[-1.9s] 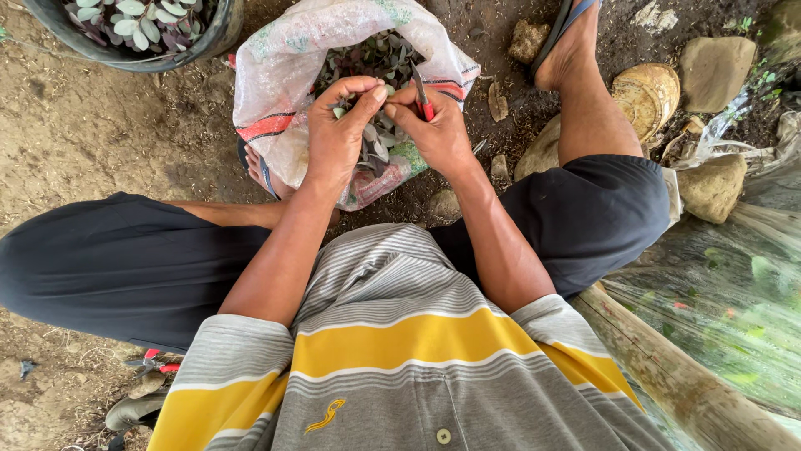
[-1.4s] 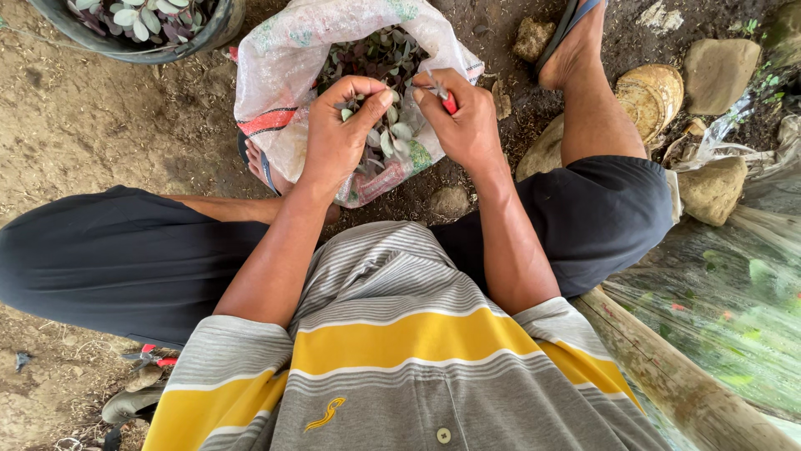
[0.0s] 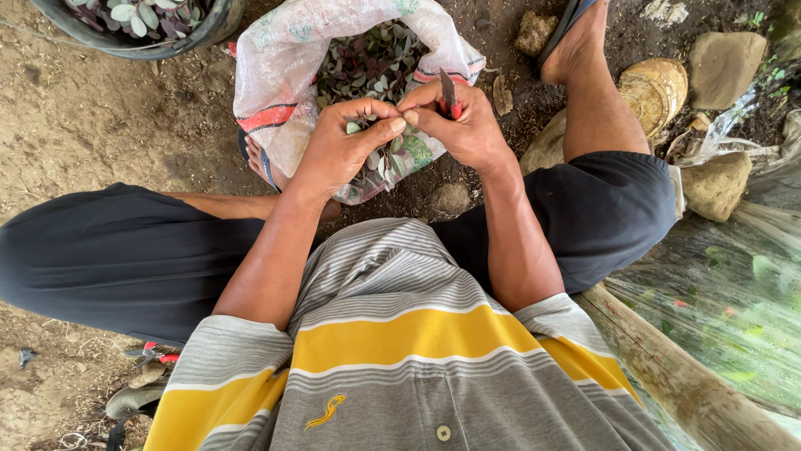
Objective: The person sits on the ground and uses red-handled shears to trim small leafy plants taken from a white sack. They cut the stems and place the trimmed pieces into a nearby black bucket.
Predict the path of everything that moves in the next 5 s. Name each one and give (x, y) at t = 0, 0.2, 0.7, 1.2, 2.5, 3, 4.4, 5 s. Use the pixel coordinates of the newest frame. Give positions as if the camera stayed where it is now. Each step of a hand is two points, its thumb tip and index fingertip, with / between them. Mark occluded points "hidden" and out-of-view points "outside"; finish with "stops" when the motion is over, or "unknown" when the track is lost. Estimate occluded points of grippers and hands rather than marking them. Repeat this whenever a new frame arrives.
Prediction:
red-handled cutting tool: (452, 104) (445, 104) (431, 105) (417, 117) (435, 90) (423, 97) (461, 72) (460, 76)
bunch of leafy cuttings: (382, 140) (381, 138) (376, 136) (377, 138) (369, 115) (371, 113) (347, 86) (357, 104)
left hand: (401, 124)/(404, 124) (409, 131)/(397, 118) (400, 117)/(394, 115) (397, 118)/(394, 120) (394, 95)/(379, 92) (394, 97)/(381, 93) (377, 88)/(357, 53) (374, 82)/(374, 83)
right hand: (409, 113)/(404, 107) (409, 112)/(408, 112) (417, 101)/(415, 83) (406, 121)/(401, 102) (425, 99)/(422, 81) (419, 111)/(414, 96) (422, 82)/(424, 88) (418, 79)/(414, 75)

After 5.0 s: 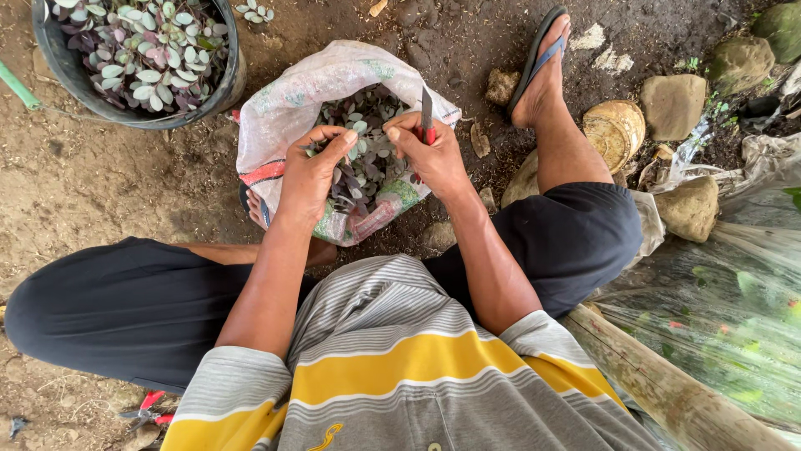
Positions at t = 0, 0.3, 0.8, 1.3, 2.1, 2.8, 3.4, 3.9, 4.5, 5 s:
red-handled cutting tool: (428, 128) (421, 129) (425, 129) (391, 150) (428, 129) (388, 154) (421, 134) (429, 131) stops
bunch of leafy cuttings: (338, 157) (317, 147) (350, 161) (355, 174) (347, 178) (349, 173) (318, 164) (374, 165) (368, 169) (373, 176)
left hand: (352, 137)/(352, 137) (344, 138)/(340, 134) (372, 156)/(371, 145) (370, 152)/(374, 154) (363, 156)/(369, 160) (368, 157)/(365, 149) (339, 150)/(338, 149) (385, 169)/(386, 149) (388, 159)/(384, 159) (391, 166)/(390, 165)
right hand: (391, 132)/(388, 129) (392, 135)/(392, 138) (393, 131)/(385, 125) (386, 157)/(379, 133) (410, 129)/(409, 114) (383, 162)/(375, 135) (406, 135)/(404, 124) (407, 132)/(404, 116) (401, 137)/(397, 127) (397, 139)/(394, 138)

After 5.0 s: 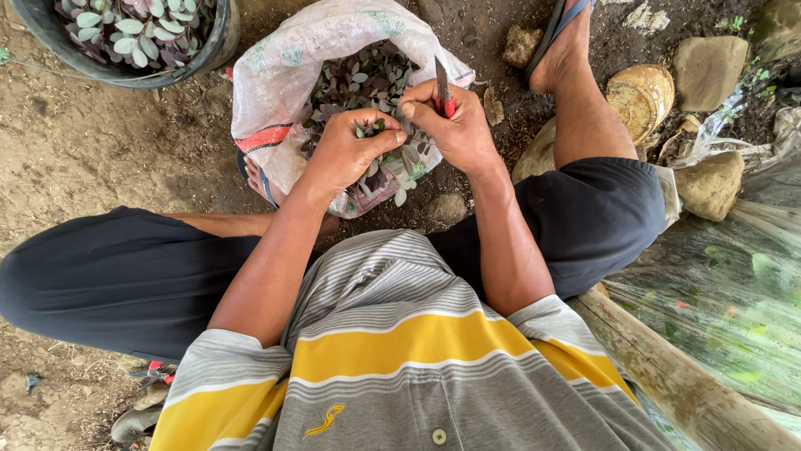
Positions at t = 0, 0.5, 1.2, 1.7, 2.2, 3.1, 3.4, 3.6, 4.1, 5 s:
red-handled cutting tool: (446, 100) (425, 113) (435, 107) (411, 127) (433, 115) (465, 90) (449, 98) (432, 105) (433, 104) (426, 114)
bunch of leafy cuttings: (382, 148) (369, 145) (367, 146) (370, 149) (368, 154) (383, 142) (357, 130) (345, 127) (360, 131) (369, 145)
left hand: (401, 137)/(400, 136) (390, 122)/(392, 119) (385, 127)/(386, 123) (384, 128)/(389, 124) (385, 128)/(390, 129) (402, 125)/(400, 123) (360, 98)/(361, 97) (319, 86)/(325, 81) (345, 96)/(346, 89) (383, 126)/(382, 114)
right hand: (409, 106)/(405, 105) (408, 111)/(406, 93) (419, 112)/(419, 95) (401, 136)/(395, 111) (416, 109)/(410, 94) (439, 92)/(436, 85) (419, 102)/(413, 95) (397, 115)/(397, 106) (393, 107)/(392, 107) (407, 113)/(405, 98)

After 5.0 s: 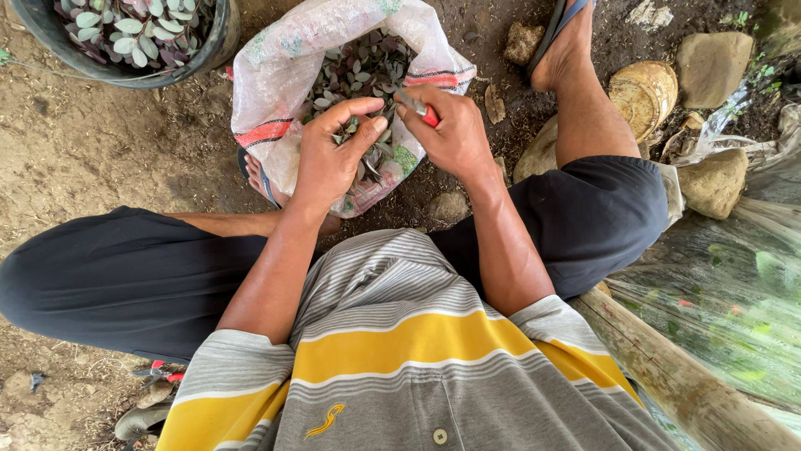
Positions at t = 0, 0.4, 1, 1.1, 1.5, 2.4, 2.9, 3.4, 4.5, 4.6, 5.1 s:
red-handled cutting tool: (423, 111) (402, 124) (420, 119) (412, 124) (406, 133) (431, 113) (433, 107) (425, 113) (403, 121) (419, 110) (432, 114)
bunch of leafy cuttings: (365, 144) (367, 149) (359, 151) (361, 153) (363, 158) (260, 84) (346, 140) (364, 147) (362, 151) (337, 143) (144, 12)
left hand: (380, 124)/(379, 112) (377, 122)/(378, 121) (374, 124)/(380, 128) (377, 126)/(384, 130) (380, 135)/(388, 131) (266, 45)/(281, 46) (358, 113)/(364, 105) (377, 126)/(375, 122) (375, 124)/(376, 127) (353, 117)/(356, 119) outside
right hand: (404, 111)/(402, 96) (400, 128)/(390, 106) (398, 121)/(394, 104) (397, 129)/(389, 108) (403, 141)/(386, 118) (404, 115)/(399, 98) (394, 109)/(391, 89) (387, 115)/(386, 111) (394, 125)/(392, 101) (402, 110)/(400, 93) (403, 116)/(399, 98)

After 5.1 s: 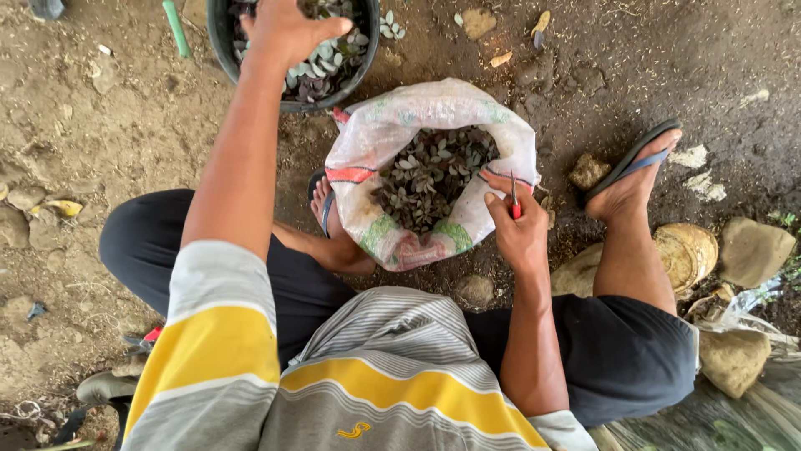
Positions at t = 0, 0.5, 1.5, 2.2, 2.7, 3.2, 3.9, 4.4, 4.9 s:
red-handled cutting tool: (516, 204) (513, 203) (525, 201) (518, 192) (501, 196) (492, 193) (518, 196) (478, 208) (477, 210)
bunch of leafy cuttings: hidden hidden hidden hidden hidden hidden (442, 219) (442, 234) (436, 234)
left hand: (337, 24)/outside (326, 45)/(324, 3) unknown
right hand: (491, 197)/(492, 182) (489, 195)/(490, 181) (500, 193)/(499, 177) (494, 189)/(496, 180) (473, 203)/(482, 190) (481, 199)/(486, 194) (490, 191)/(489, 178) (464, 210)/(472, 192) (499, 201)/(492, 189)

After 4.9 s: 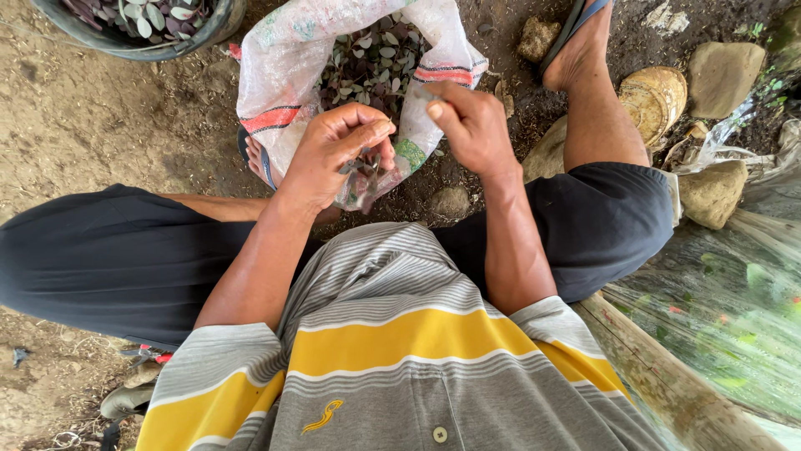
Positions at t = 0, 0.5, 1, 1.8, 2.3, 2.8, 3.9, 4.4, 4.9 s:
red-handled cutting tool: (404, 121) (403, 122) (404, 124) (448, 98) (439, 81) (431, 94) (442, 53) (453, 53) (467, 53)
bunch of leafy cuttings: (365, 163) (373, 152) (378, 155) (380, 137) (381, 126) (368, 109) (363, 120) (390, 101) (411, 114)
left hand: (381, 124)/(392, 130) (383, 123)/(386, 115) (386, 127)/(389, 120) (374, 113)/(366, 111) (383, 125)/(374, 120) (393, 110)/(378, 74) (356, 76)/(354, 70) (386, 49)/(391, 41) (426, 50)/(431, 48)
right hand: (424, 103)/(417, 91) (389, 130)/(393, 109) (389, 134)/(396, 116) (421, 100)/(424, 85) (413, 93)/(408, 93) (407, 98)/(402, 94) (427, 74)/(428, 57) (454, 52)/(435, 30) (449, 75)/(465, 36)

